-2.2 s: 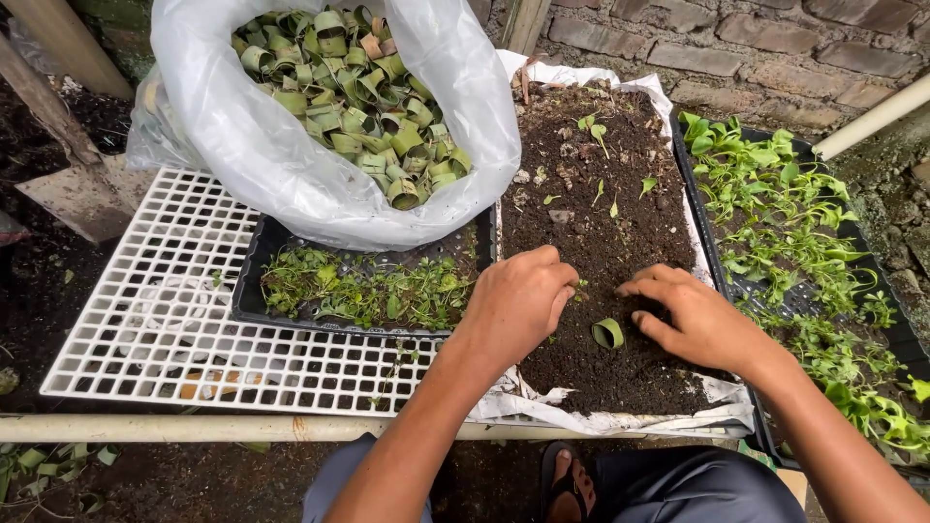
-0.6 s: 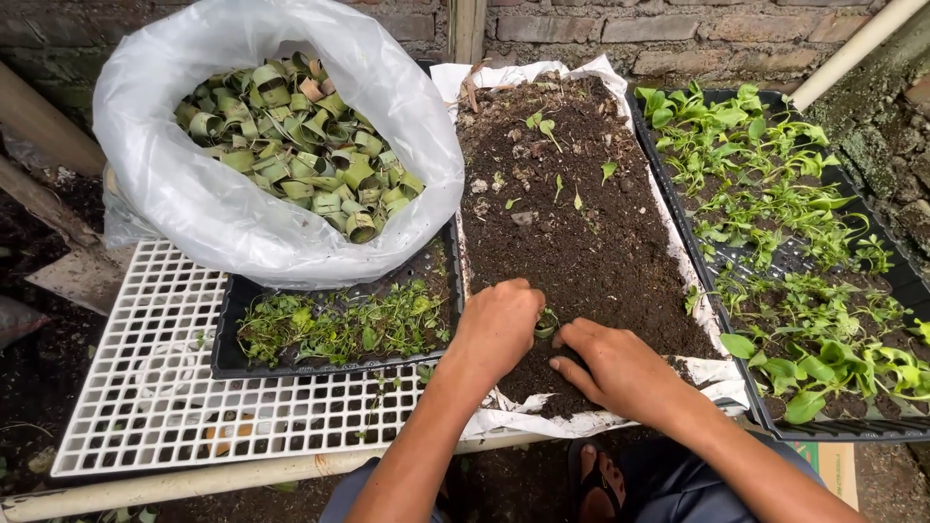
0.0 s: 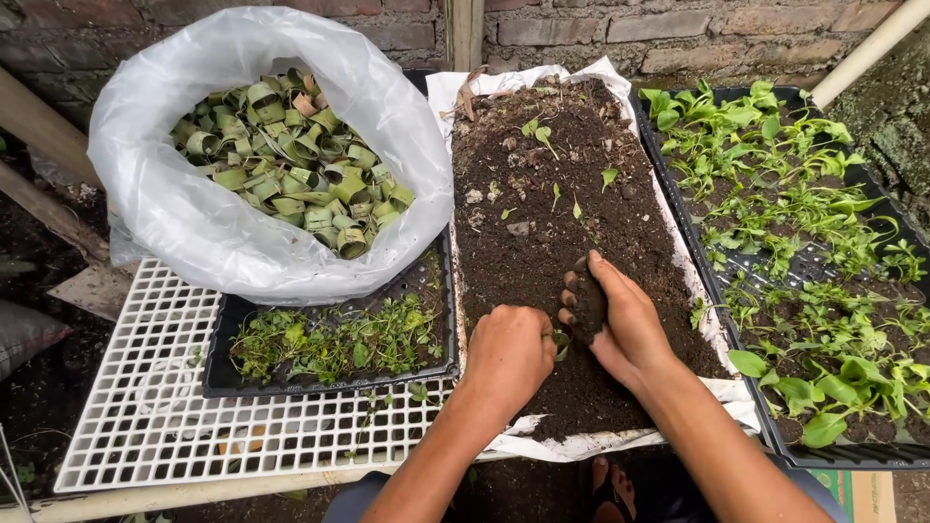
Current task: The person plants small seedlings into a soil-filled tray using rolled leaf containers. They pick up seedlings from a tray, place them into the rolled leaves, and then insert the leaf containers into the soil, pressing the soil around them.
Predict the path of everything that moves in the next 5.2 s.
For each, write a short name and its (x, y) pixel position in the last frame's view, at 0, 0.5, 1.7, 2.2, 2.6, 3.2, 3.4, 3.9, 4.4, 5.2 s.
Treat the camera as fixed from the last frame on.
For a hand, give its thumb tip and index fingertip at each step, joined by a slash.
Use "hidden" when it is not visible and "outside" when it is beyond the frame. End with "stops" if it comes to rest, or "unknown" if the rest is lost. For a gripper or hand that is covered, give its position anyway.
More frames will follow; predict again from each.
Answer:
rolled leaf ring: (559, 346) hidden hidden hidden (527, 338) hidden hidden hidden hidden hidden
small leafy seedling: (558, 338) (537, 327) (533, 324) (535, 327) (510, 327) (516, 319) (515, 321) (514, 326) stops
left hand: (537, 341)/(541, 355) (541, 347)/(550, 339) (541, 331)/(548, 318) (540, 337)/(550, 325) (516, 335)/(522, 323) (512, 331)/(522, 325) (513, 333)/(523, 326) (514, 335)/(521, 325) (513, 337)/(518, 329) (508, 333)/(516, 321)
right hand: (592, 255)/(577, 268) (628, 256)/(605, 274) (591, 362)/(561, 341) (606, 340)/(587, 316) (544, 387)/(545, 341) (539, 342)/(526, 319) (554, 335)/(540, 313) (556, 358)/(533, 335) (564, 363)/(524, 338) (562, 358)/(530, 332)

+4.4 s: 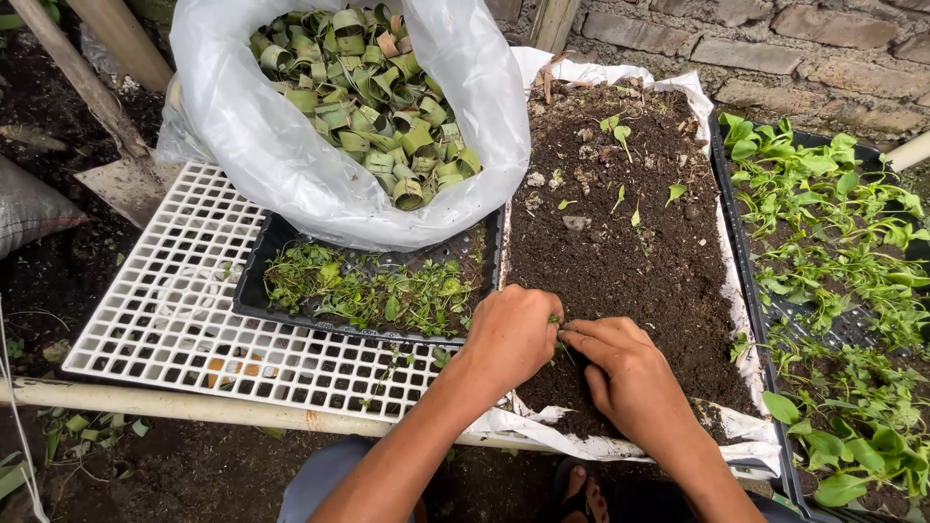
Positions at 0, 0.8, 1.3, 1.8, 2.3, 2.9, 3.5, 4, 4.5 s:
rolled leaf ring: hidden hidden (596, 338) (598, 342) (599, 339) (629, 342) (870, 316) hidden hidden
small leafy seedling: (555, 321) (552, 320) (566, 325) (570, 334) (568, 335) (602, 332) hidden hidden hidden
left hand: (552, 329)/(557, 323) (549, 325)/(558, 315) (589, 331)/(592, 314) (609, 352)/(582, 285) (614, 356)/(573, 276) (606, 364)/(559, 271) (608, 348)/(593, 286) (606, 355)/(592, 285) (601, 328)/(611, 311)
right hand: (596, 367)/(562, 333) (597, 361)/(570, 328) (575, 361)/(587, 316) (586, 362)/(597, 321) (584, 365)/(597, 327) (615, 355)/(631, 320) (839, 333)/(841, 296) (843, 348)/(834, 344) (698, 329)/(681, 300)

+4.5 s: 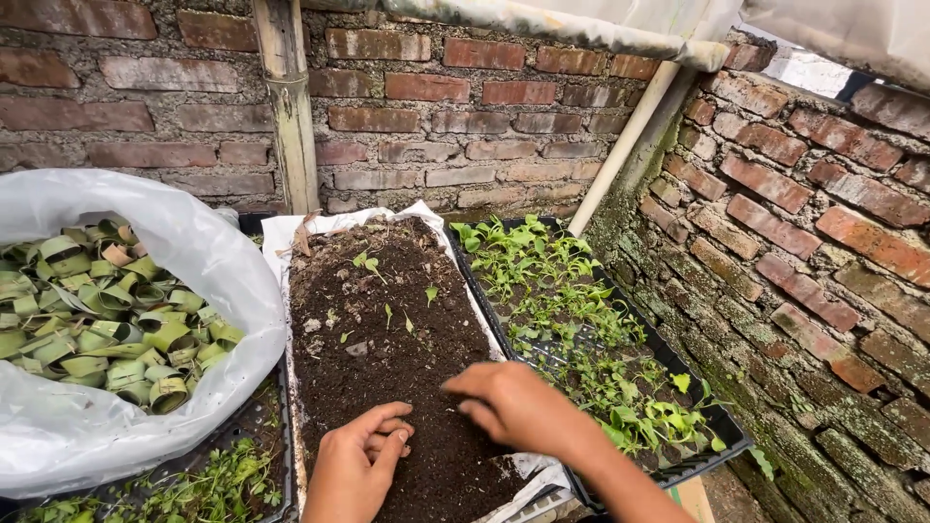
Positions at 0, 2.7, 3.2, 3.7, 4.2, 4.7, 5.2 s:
rolled leaf ring: hidden hidden hidden (175, 282) (410, 442) (420, 440) (405, 447)
left hand: (405, 436)/(410, 416) (64, 277)/(86, 267) (130, 335)/(145, 319) (175, 289)/(181, 285) (401, 441)/(393, 379) (350, 478)/(349, 475) (85, 472)/(100, 456)

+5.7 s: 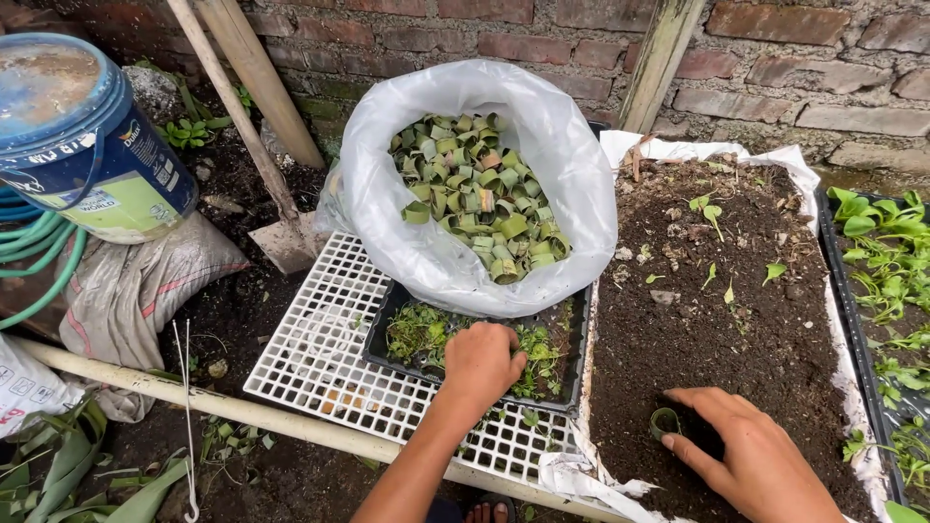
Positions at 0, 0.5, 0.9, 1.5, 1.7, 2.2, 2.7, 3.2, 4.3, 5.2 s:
left hand: (525, 356)/(512, 359) (455, 323)/(459, 332) (478, 350)/(487, 339) (391, 318)/(391, 308) (444, 338)/(424, 307) (430, 341)/(434, 318) (427, 313)/(429, 307) (470, 348)/(457, 340) (466, 352)/(465, 352) (492, 358)/(496, 354)
right hand: (666, 441)/(665, 397) (683, 453)/(682, 411) (679, 454)/(680, 410) (686, 458)/(683, 415) (681, 457)/(680, 413) (684, 460)/(682, 414) stops

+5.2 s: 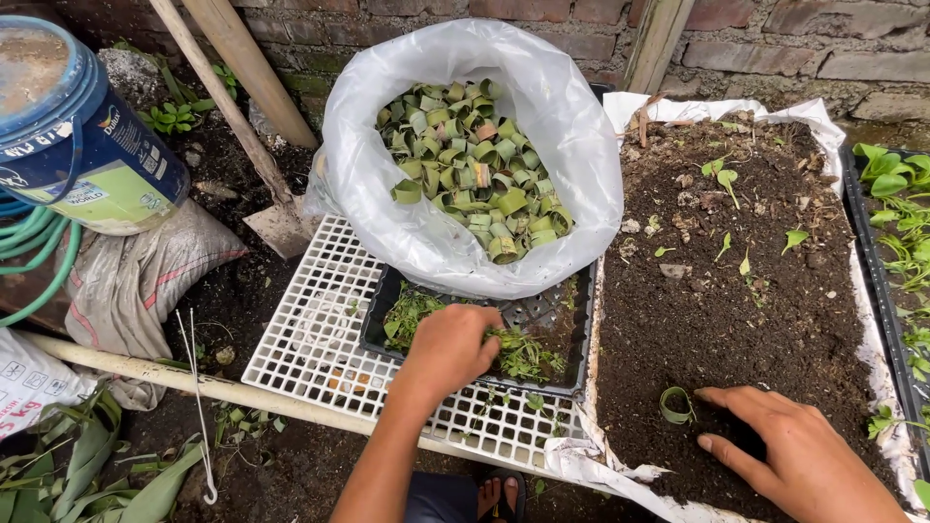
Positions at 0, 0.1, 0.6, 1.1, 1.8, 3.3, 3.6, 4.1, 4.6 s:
clump of tangled seedlings: hidden hidden hidden hidden (452, 339) (503, 323) (513, 340) stops
left hand: (495, 341)/(499, 336) (467, 329)/(472, 321) (503, 328)/(498, 286) (454, 319)/(461, 314) (452, 296)/(455, 291) (501, 323)/(491, 272) (458, 299)/(460, 284) (431, 302)/(444, 285) (487, 339)/(493, 319)

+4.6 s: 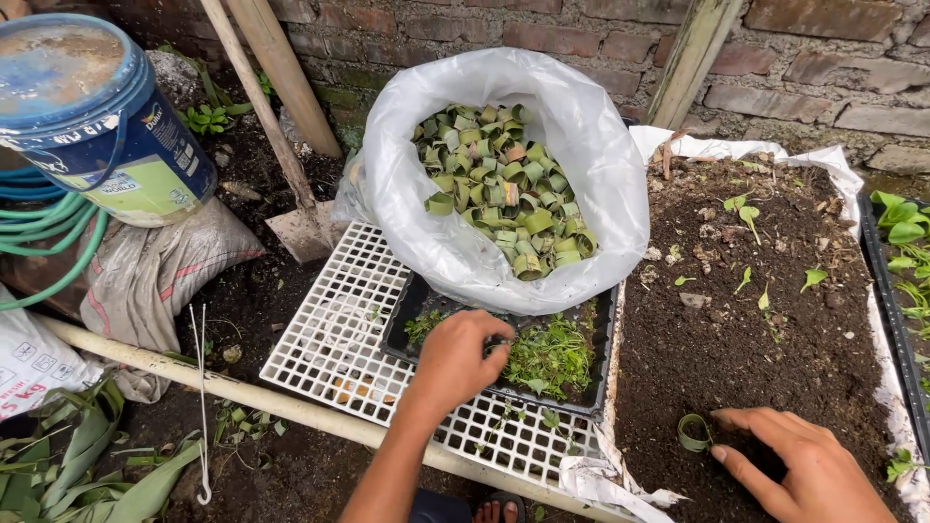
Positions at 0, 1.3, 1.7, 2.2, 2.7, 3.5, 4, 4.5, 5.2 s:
thin long-stemmed seedling: hidden hidden hidden (585, 377) (658, 400) (729, 405) (734, 408) (736, 413) (733, 417)
left hand: (510, 352)/(516, 333) (474, 355)/(455, 355) (431, 306)/(438, 308) (584, 381)/(592, 380) (507, 335)/(519, 326) (503, 341)/(505, 339) (419, 294)/(419, 287) (428, 298)/(408, 272) (411, 296)/(419, 286)
right hand: (720, 454)/(717, 417) (713, 464)/(708, 420) (714, 461)/(709, 417) (626, 445)/(634, 400) (688, 427)/(681, 410) (769, 427)/(767, 415) stops

